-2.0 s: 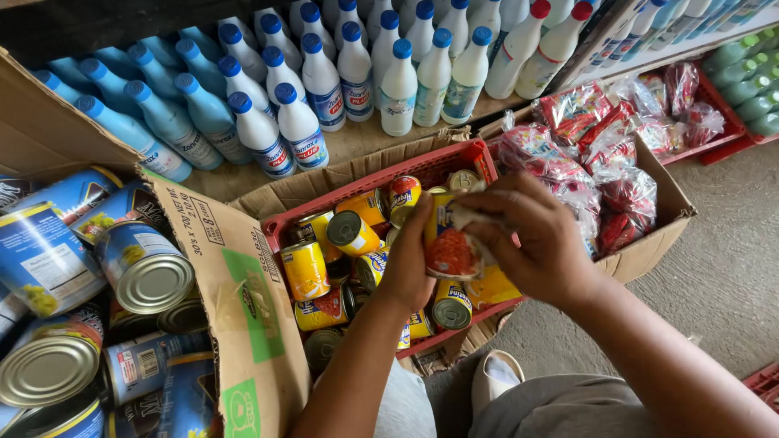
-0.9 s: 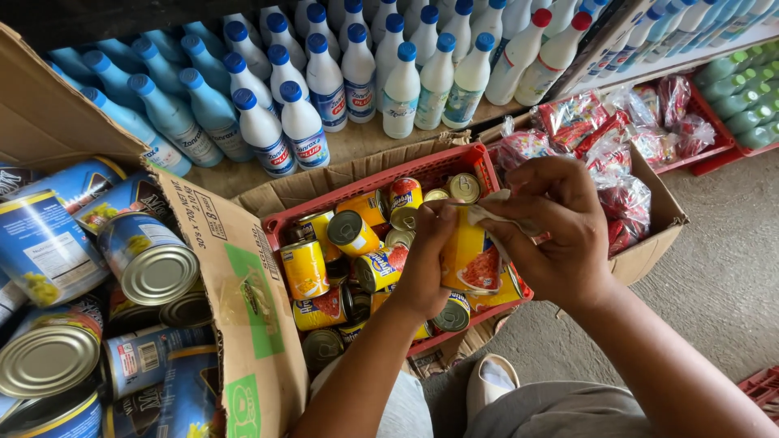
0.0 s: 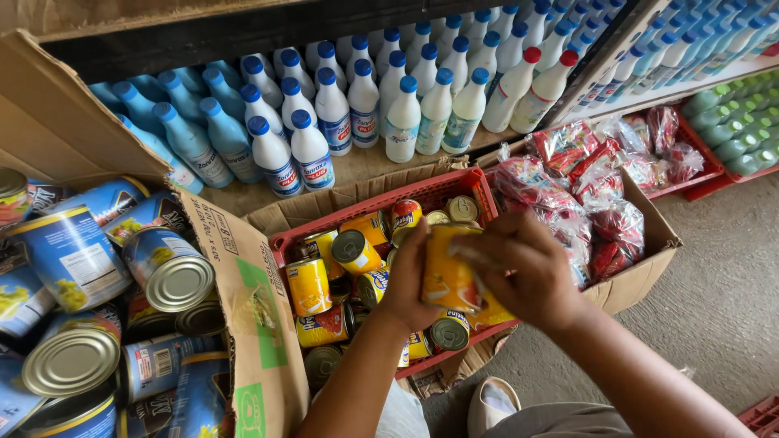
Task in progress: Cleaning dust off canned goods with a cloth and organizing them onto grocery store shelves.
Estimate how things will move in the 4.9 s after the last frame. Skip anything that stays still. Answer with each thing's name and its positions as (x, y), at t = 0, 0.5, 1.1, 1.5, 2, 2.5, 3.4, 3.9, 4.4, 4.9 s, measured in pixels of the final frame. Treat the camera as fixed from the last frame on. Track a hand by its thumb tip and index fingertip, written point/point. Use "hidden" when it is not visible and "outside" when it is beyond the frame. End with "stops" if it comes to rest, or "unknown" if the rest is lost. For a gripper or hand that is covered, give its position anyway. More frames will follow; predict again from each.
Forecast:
yellow Argentina corned beef can: (452, 268) (457, 270) (449, 269) (450, 277) (468, 274) (458, 273) (442, 251) (448, 244) (438, 253) (445, 242)
small whitish cloth: (477, 265) (474, 240) (463, 270) (481, 248) (473, 231) (461, 240) (434, 297) (424, 279) (432, 282) (452, 244)
left hand: (422, 220)/(463, 226) (430, 225)/(465, 223) (432, 223)/(465, 217) (433, 233)/(464, 220) (443, 238)/(459, 227) (439, 230)/(465, 220) (402, 208)/(456, 199) (423, 216)/(446, 194) (403, 213)/(447, 206) (419, 215)/(436, 203)
right hand: (471, 258)/(461, 245) (475, 236)/(472, 215) (457, 270)/(450, 251) (466, 256)/(472, 225) (480, 234)/(475, 216) (476, 252)/(477, 234) (425, 296)/(420, 277) (435, 283)/(427, 269) (443, 286)/(430, 264) (460, 239)/(455, 223)

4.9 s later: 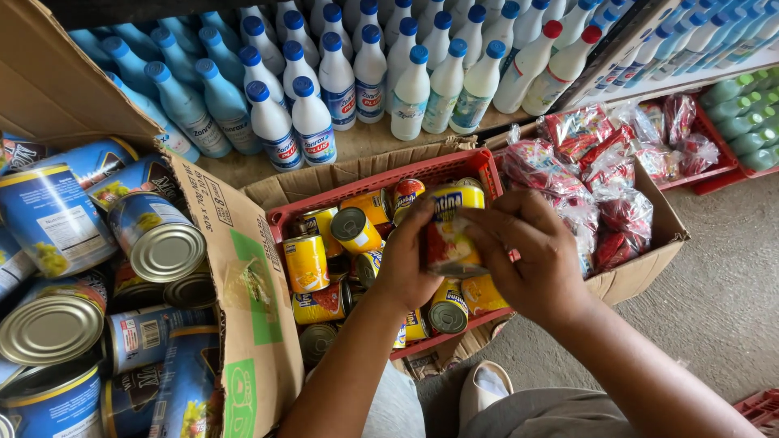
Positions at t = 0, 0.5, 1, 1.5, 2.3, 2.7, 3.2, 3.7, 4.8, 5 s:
yellow Argentina corned beef can: (454, 231) (463, 249) (466, 250) (461, 235) (467, 236) (465, 237) (451, 223) (445, 223) (469, 220) (453, 209)
small whitish cloth: (464, 232) (485, 215) (482, 215) (472, 221) (477, 230) (472, 225) (453, 250) (444, 260) (475, 219) (451, 240)
left hand: (429, 203)/(446, 191) (451, 219)/(474, 194) (447, 220)/(469, 196) (440, 205)/(456, 176) (445, 219)/(445, 178) (437, 214)/(454, 182) (426, 208)/(438, 170) (415, 202)/(434, 175) (442, 209)/(449, 175) (431, 206)/(439, 170)
right hand: (472, 228)/(468, 211) (494, 215)/(495, 203) (493, 216)/(489, 206) (490, 229)/(479, 228) (491, 228)/(483, 224) (487, 226)/(478, 223) (464, 255)/(457, 254) (454, 264)/(445, 261) (486, 225)/(483, 216) (492, 271)/(459, 244)

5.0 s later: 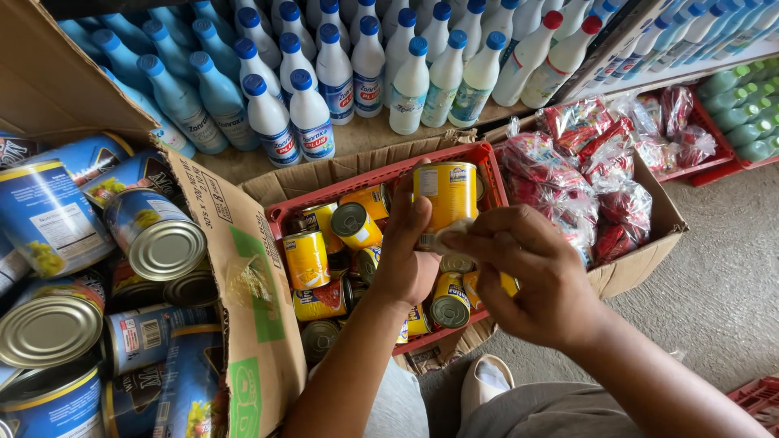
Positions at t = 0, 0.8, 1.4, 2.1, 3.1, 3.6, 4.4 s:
yellow Argentina corned beef can: (446, 206) (448, 217) (449, 218) (450, 225) (442, 217) (455, 228) (467, 246)
small whitish cloth: (444, 237) (480, 218) (458, 227) (420, 264) (433, 256) (454, 229) (472, 213)
left hand: (423, 203)/(431, 167) (426, 211)/(448, 186) (410, 201)/(454, 195) (424, 209)/(435, 189) (410, 190)/(421, 189) (434, 195)/(447, 192) (443, 215)/(458, 199)
right hand: (486, 268)/(452, 242) (500, 233)/(496, 195) (471, 248)/(461, 228) (442, 283)/(426, 254) (449, 257)/(435, 256) (474, 229)/(464, 225) (491, 212)/(479, 202)

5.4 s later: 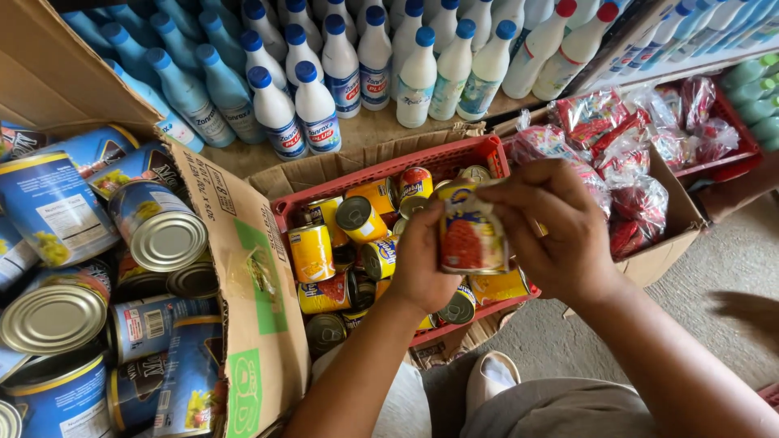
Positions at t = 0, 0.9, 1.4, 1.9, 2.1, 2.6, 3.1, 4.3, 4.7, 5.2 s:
yellow Argentina corned beef can: (472, 231) (544, 251) (564, 273) (548, 261) (533, 226) (524, 228) (521, 228) (554, 251) (533, 233) (522, 231)
small whitish cloth: (482, 202) (558, 237) (583, 226) (568, 214) (531, 246) (532, 247) (522, 251) (570, 217) (562, 222) (545, 226)
left hand: (440, 208)/(465, 187) (513, 202)/(555, 199) (547, 230)/(579, 216) (523, 223)/(549, 202) (503, 202)/(527, 181) (498, 199)/(522, 180) (496, 202)/(515, 185) (543, 236)/(555, 196) (511, 220)/(538, 210) (513, 213)/(518, 188)
right hand: (505, 210)/(486, 193) (571, 248)/(567, 223) (601, 235)/(601, 214) (583, 228)/(582, 207) (537, 259)/(533, 241) (540, 264)/(535, 244) (530, 267)/(521, 249) (589, 215)/(593, 199) (573, 230)/(575, 213) (558, 232)/(561, 218)

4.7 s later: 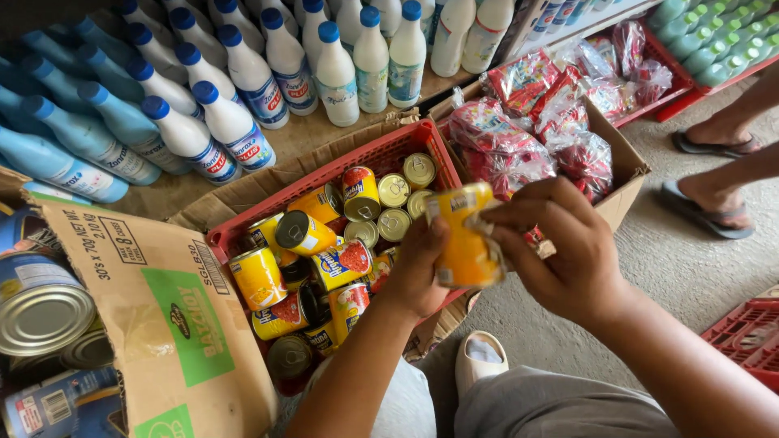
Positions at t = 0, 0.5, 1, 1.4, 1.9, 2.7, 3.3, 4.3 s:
yellow Argentina corned beef can: (467, 236) (458, 234) (480, 232) (473, 232) (470, 232) (461, 225) (475, 233) (454, 222)
small whitish cloth: (486, 226) (473, 231) (488, 217) (483, 218) (480, 214) (474, 241) (480, 214) (519, 211)
left hand: (440, 229)/(471, 210) (445, 219)/(449, 189) (489, 264)/(473, 188) (484, 262)/(467, 190) (479, 259)/(463, 189) (469, 249)/(450, 183) (484, 261)/(466, 190) (452, 228)/(429, 185)
right hand: (498, 232)/(496, 215) (486, 235)/(486, 220) (504, 213)/(501, 197) (505, 226)/(488, 216) (503, 226)/(488, 215) (487, 244)/(469, 242) (501, 220)/(488, 207) (533, 211)/(536, 206)

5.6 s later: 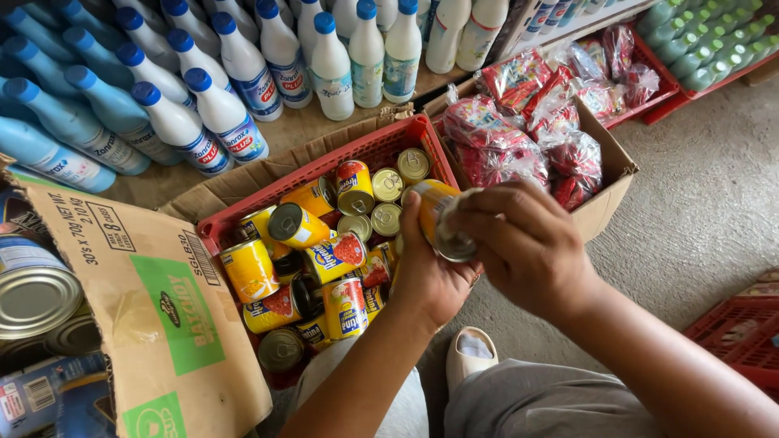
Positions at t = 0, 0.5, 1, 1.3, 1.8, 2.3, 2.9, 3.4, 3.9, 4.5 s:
yellow Argentina corned beef can: (443, 220) (433, 212) (318, 226) (345, 226) (440, 181) outside hidden hidden hidden hidden
small whitish cloth: (454, 219) (428, 243) (376, 274) (385, 279) hidden hidden hidden hidden hidden hidden
left hand: (406, 199)/(459, 201) (396, 192)/(439, 203) (276, 202)/(317, 204) (313, 204)/(342, 207) (465, 189)/(419, 134) outside unknown
right hand: (466, 229)/(461, 221) (437, 251)/(424, 248) (387, 270)/(385, 268) (394, 263)/(400, 256) (456, 251)/(467, 164) outside unknown

